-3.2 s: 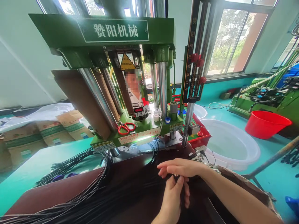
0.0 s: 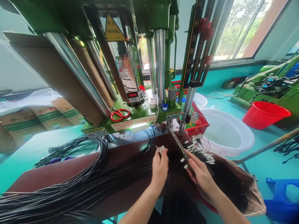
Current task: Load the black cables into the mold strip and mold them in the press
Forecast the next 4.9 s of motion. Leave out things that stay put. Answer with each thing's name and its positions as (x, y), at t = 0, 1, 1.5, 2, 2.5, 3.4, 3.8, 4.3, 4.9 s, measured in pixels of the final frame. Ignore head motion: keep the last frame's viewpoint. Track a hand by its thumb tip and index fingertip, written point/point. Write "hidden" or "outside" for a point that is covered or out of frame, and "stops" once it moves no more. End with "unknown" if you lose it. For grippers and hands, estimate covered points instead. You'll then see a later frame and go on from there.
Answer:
black cable bunch with metal plugs: (161, 156) (162, 155) (164, 156) (163, 161) (162, 160) (159, 163) (159, 163) (160, 168) (142, 161)
metal mold strip: (180, 147) (178, 151) (173, 150) (175, 153) (172, 152) (171, 154) (171, 155) (171, 152) (156, 140)
left hand: (168, 150)/(168, 154) (169, 150)/(166, 154) (173, 154)/(169, 156) (163, 147)/(162, 153) (166, 148)/(163, 154) (161, 149)/(158, 157) (161, 149)/(157, 157) (161, 149)/(161, 153) (134, 165)/(137, 164)
right hand: (188, 158)/(184, 150) (187, 160)/(181, 152) (184, 162)/(179, 154) (186, 162)/(179, 154) (183, 163)/(178, 154) (184, 163)/(178, 156) (182, 163)/(176, 156) (183, 159)/(179, 154) (169, 138)/(165, 139)

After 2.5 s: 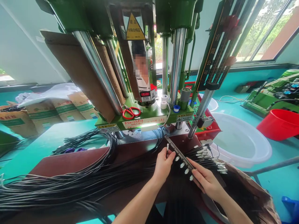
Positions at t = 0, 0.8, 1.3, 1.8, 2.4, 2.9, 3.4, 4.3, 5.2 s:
black cable bunch with metal plugs: (173, 164) (170, 167) (170, 167) (169, 172) (151, 162) (157, 160) stops
metal mold strip: (181, 156) (180, 157) (180, 158) (180, 156) (164, 141) (158, 147) stops
left hand: (175, 151)/(172, 157) (170, 151)/(166, 159) (170, 151)/(165, 159) (170, 152)/(170, 155) (142, 165)/(145, 164) (136, 146)/(138, 146) (135, 146)/(136, 145) stops
right hand: (193, 169)/(186, 159) (194, 169)/(186, 160) (192, 169)/(185, 160) (193, 165)/(187, 159) (178, 140)/(173, 142) (168, 142)/(165, 144) (170, 138)/(168, 140) stops

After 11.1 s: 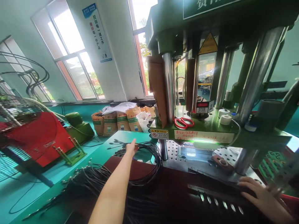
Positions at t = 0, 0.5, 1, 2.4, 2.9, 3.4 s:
black cable bunch with metal plugs: (215, 212) (215, 212) (212, 209) (202, 170) (199, 170) (200, 168)
metal mold strip: (216, 195) (217, 195) (213, 182) hidden hidden hidden
left hand: (134, 139)/(137, 142) (161, 160)/(160, 163) outside (196, 154)/(200, 159) (189, 156)/(189, 155) (184, 152)/(186, 150)
right hand: (243, 191)/(238, 186) (259, 212)/(235, 197) (247, 187)/(235, 186) unknown

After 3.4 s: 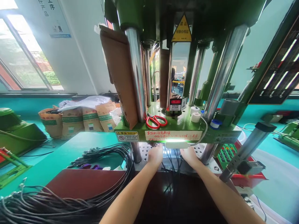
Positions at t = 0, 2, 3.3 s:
left hand: (158, 150)/(160, 148) (171, 148)/(172, 144) (166, 147)/(166, 143)

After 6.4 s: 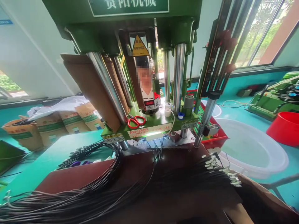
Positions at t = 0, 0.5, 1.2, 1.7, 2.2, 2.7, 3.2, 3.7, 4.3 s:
black cable bunch with metal plugs: hidden hidden hidden (184, 175) (185, 173) (187, 175) (205, 166) (199, 201) (200, 203)

